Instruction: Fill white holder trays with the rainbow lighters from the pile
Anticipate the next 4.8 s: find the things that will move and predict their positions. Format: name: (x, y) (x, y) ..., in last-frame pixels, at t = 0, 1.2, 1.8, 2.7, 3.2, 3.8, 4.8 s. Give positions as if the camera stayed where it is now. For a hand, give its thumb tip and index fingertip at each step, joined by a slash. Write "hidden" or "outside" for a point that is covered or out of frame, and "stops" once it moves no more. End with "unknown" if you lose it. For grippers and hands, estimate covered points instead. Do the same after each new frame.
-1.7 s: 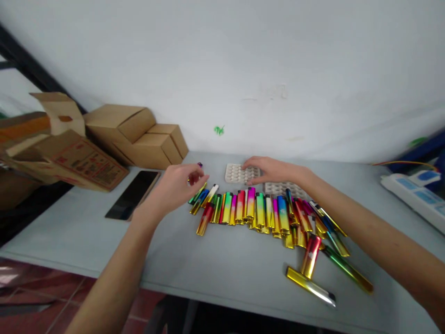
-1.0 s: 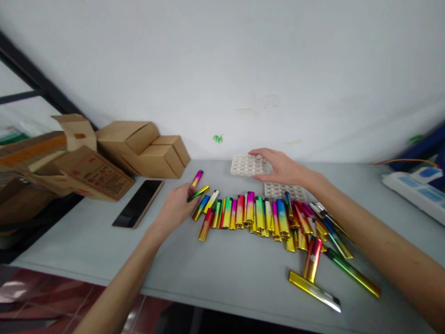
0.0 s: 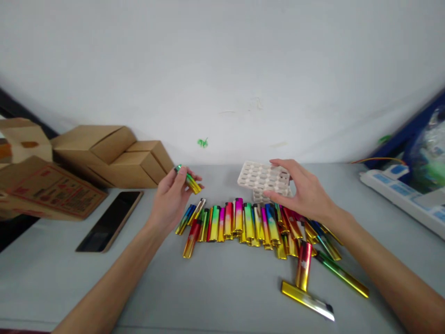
white holder tray: (264, 178) (226, 185) (227, 187) (228, 187) (229, 188) (238, 188) (231, 187)
green and gold lighter: (188, 180) (193, 193) (193, 191) (197, 191) (224, 168) (243, 174) (242, 173)
left hand: (189, 167)/(192, 174) (206, 187)/(196, 201) (194, 176)/(197, 200) (198, 178)/(203, 197) (234, 168)/(232, 164) (248, 175)/(245, 171) (191, 219)/(189, 210)
right hand: (267, 194)/(270, 163) (235, 198)/(228, 174) (250, 191)/(241, 172) (243, 196)/(235, 178) (243, 200)/(238, 170) (242, 197)/(243, 164) (242, 197)/(243, 167)

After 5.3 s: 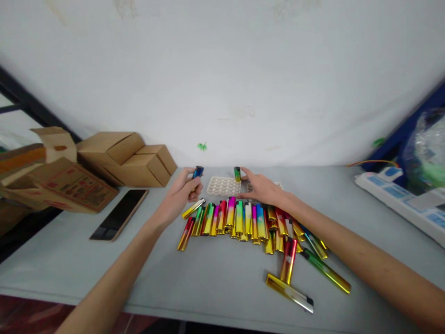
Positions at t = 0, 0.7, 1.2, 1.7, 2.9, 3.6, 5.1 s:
blue and gold lighter: (197, 176) (203, 189) (204, 178) (227, 173) (237, 176) stops
silver and gold lighter: (193, 208) hidden hidden hidden (194, 208) (195, 180) (218, 182)
left hand: (202, 179)/(200, 180) (207, 177)/(203, 197) (205, 168)/(214, 175) (234, 175)/(231, 170) (199, 201)/(193, 203) (202, 180)/(198, 178) (220, 177)/(227, 178)

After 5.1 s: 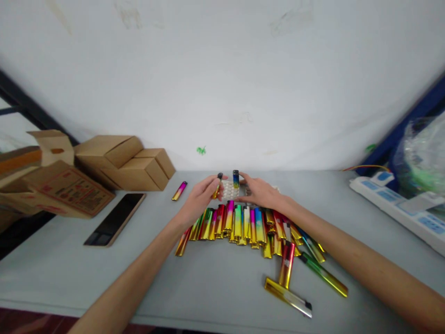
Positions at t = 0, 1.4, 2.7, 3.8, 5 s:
silver and gold lighter: (218, 186) (235, 183) (235, 183) (235, 183) hidden
red and gold lighter: (184, 241) (184, 241) (207, 181) (207, 186) (234, 184)
left hand: (220, 181)/(227, 182) (233, 184)/(227, 179) (212, 171)/(216, 183) (218, 184)/(207, 199) (235, 186)/(233, 180)

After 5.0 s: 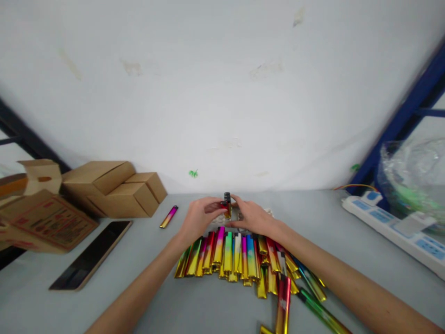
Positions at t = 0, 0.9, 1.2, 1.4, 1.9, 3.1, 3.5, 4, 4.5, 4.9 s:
green and gold lighter: (182, 263) (182, 263) (182, 263) (182, 263) (182, 263) (182, 263) (177, 240) (184, 212) (189, 217) (193, 214)
left hand: (227, 211)/(226, 204) (191, 199)/(185, 200) (177, 210)/(168, 211) (178, 211)/(173, 213) (180, 214)/(176, 210) (193, 245)/(180, 250) (189, 237)/(184, 236) (199, 205)/(199, 209) (200, 212)/(191, 227) (204, 210)/(202, 217)

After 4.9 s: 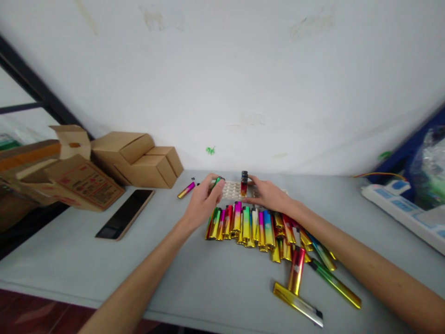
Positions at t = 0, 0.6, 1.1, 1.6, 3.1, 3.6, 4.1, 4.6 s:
green and gold lighter: (215, 186) (236, 188) (244, 190) stops
mint green and gold lighter: (215, 223) (215, 223) (215, 223) hidden (218, 187) (213, 192) (212, 192) (215, 181)
left hand: (225, 183)/(222, 190) (241, 191)/(236, 184) (246, 190)/(241, 186) (246, 192)/(240, 189) (224, 186)/(226, 180) (227, 187)/(214, 201) (222, 188)/(213, 202) (222, 176)/(218, 180)

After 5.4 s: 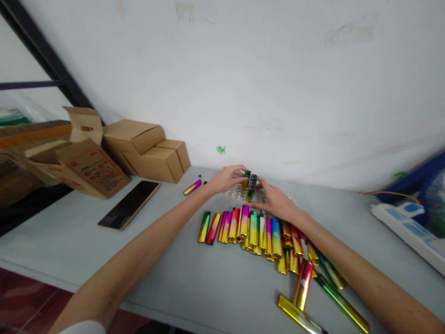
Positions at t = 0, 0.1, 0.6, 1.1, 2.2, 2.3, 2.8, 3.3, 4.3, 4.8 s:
green and gold lighter: (204, 226) (204, 226) (204, 226) (201, 227) (216, 187) (215, 186) (233, 180) (245, 183) stops
left hand: (249, 181)/(249, 177) (248, 182)/(249, 179) (224, 192)/(220, 191) (209, 218)/(199, 224) (224, 184)/(216, 196) (225, 183)/(217, 195) (240, 180)/(238, 178) (248, 182)/(244, 178) (247, 189)/(239, 184) (217, 222)/(207, 228)

